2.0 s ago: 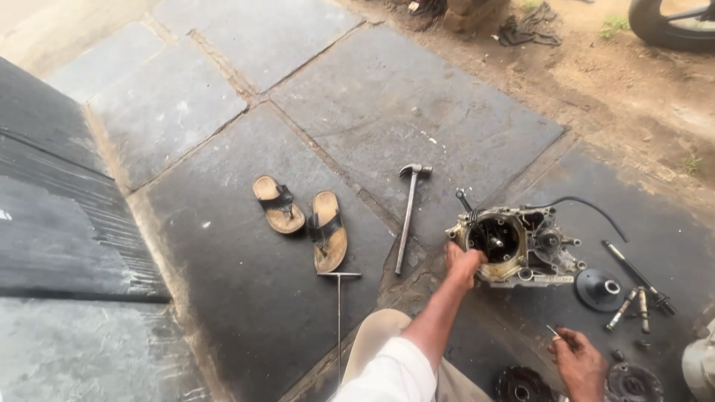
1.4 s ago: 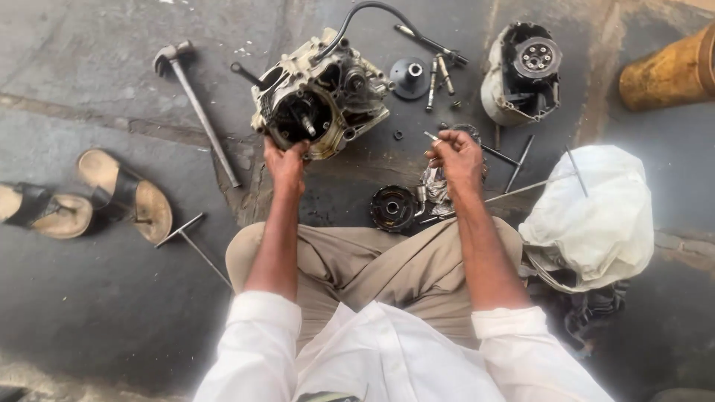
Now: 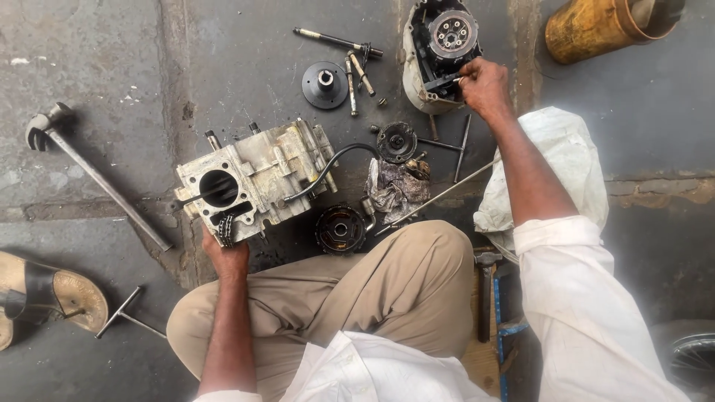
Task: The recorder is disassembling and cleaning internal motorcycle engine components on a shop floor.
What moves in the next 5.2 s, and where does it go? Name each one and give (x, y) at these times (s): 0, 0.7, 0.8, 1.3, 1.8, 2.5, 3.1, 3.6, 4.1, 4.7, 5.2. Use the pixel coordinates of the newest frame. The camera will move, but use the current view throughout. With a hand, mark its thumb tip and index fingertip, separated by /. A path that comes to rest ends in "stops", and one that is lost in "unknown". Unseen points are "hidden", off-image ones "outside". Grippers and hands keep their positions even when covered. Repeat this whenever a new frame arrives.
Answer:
engine crankcase: (257, 179) (260, 181) (266, 180) (272, 181) (280, 181) (294, 193) (299, 187) (301, 183) (307, 174) (304, 166) (220, 198)
left hand: (239, 218)/(220, 213) (243, 217)/(219, 209) (245, 218)/(220, 209) (256, 226)/(228, 216) (236, 244)/(222, 210) (203, 207)/(224, 197) (195, 203)/(217, 193) (201, 200)/(217, 195) (197, 196)/(221, 192) (170, 219)/(202, 182) (140, 226)/(185, 187)
right hand: (463, 78)/(463, 70) (453, 80)/(452, 69) (459, 80)/(457, 70) (369, 168)/(366, 162) (341, 151)/(349, 144) (333, 121)/(329, 141) (342, 133)/(337, 137) (346, 128)/(342, 130) (355, 107)/(345, 125) (386, 108)/(382, 96) (280, 161)/(271, 132)

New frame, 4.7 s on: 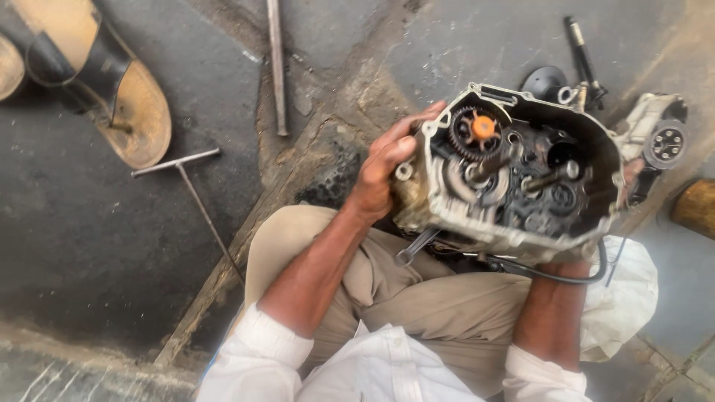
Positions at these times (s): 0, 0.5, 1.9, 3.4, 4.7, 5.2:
engine crankcase: (514, 173) (534, 192) (481, 168) (505, 222) (500, 162) (492, 161)
left hand: (407, 143)/(440, 117) (371, 124)/(421, 106) (348, 163)/(379, 148) (398, 160)/(425, 148) (430, 181)/(421, 144) (432, 208)/(447, 212)
right hand: (598, 172)/(596, 154) (695, 263)/(674, 203) outside/(696, 150) (640, 171)/(617, 162) (598, 135)/(608, 144) (690, 40)/(699, 31)

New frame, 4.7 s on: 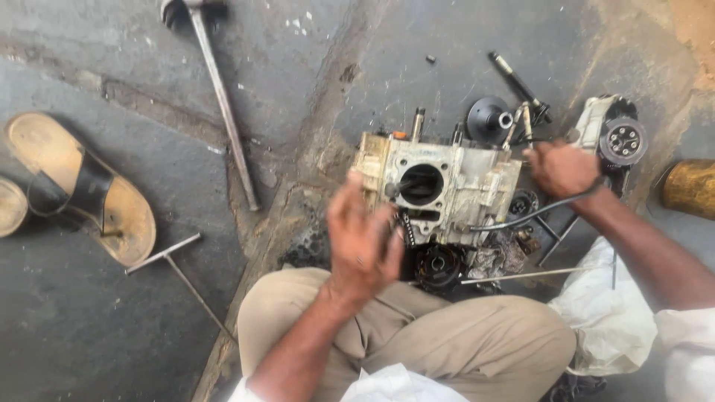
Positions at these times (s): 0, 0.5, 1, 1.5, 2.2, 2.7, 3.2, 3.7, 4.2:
engine crankcase: (438, 190) (440, 191) (440, 183) (449, 185) (449, 185) (428, 173) (435, 200) (438, 196) (444, 208)
timing chain: (407, 229) (407, 229) (407, 229) (437, 234) (352, 181) (373, 217) stops
small dark dowel sleeve: (430, 58) (430, 58) (505, 141) (609, 255) hidden hidden hidden hidden hidden
left hand: (389, 217)/(372, 189) (401, 240)/(413, 241) (399, 238)/(415, 233) (431, 185)/(414, 176) (288, 147)/(287, 140) (346, 167)/(356, 158) (363, 181)/(377, 161) (365, 182)/(392, 186) (365, 204)/(371, 199)
right hand: (532, 152)/(545, 157) (567, 69)/(572, 62) (453, 64)/(463, 62) (622, 256)/(625, 248) (543, 258)/(537, 257) (507, 187)/(488, 188) (491, 193)/(471, 205) (509, 204)/(494, 218) (506, 228)/(512, 227)

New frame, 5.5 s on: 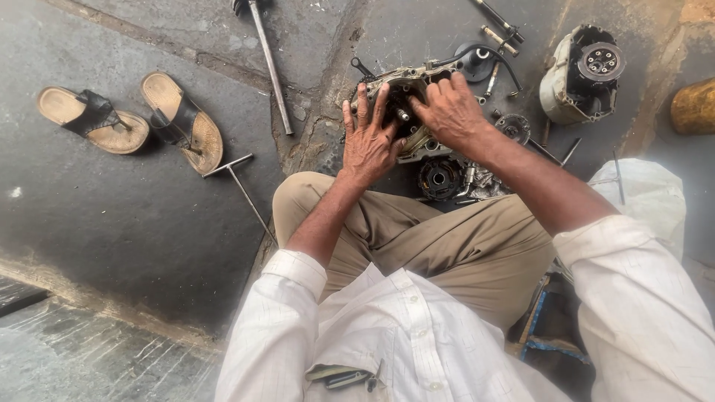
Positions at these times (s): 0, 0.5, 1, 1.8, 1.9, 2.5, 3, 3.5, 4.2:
left hand: (405, 142)/(400, 117) (372, 106)/(369, 105) (344, 142)/(338, 131) (422, 175)/(421, 157) (410, 173)/(418, 165) (382, 149)/(384, 146) (362, 92)/(362, 102) (347, 60)/(345, 74) (329, 117)/(329, 113)
right hand: (424, 108)/(415, 98) (443, 158)/(439, 147) (395, 131)/(394, 124) (430, 165)/(428, 162) (422, 169)/(424, 163) (403, 157)/(402, 148) (413, 143)/(415, 136) (398, 133)/(401, 128) (400, 134)/(401, 133)

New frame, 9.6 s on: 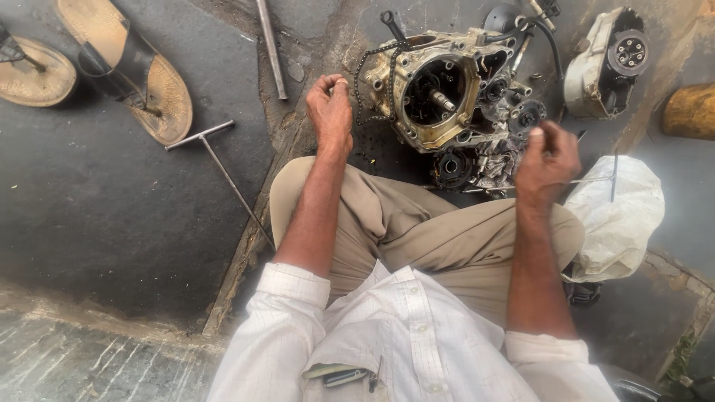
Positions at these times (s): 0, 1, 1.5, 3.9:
timing chain: (371, 80) (372, 66) (377, 72) (424, 101)
long T-handle socket wrench: (514, 186) (514, 186) (514, 186) outside
left hand: (342, 82)/(345, 81) (348, 68)/(351, 66) (354, 72)/(355, 70) (453, 160)/(459, 155)
right hand: (538, 130)/(541, 124) (421, 104)/(423, 97) (426, 106)/(428, 104) outside

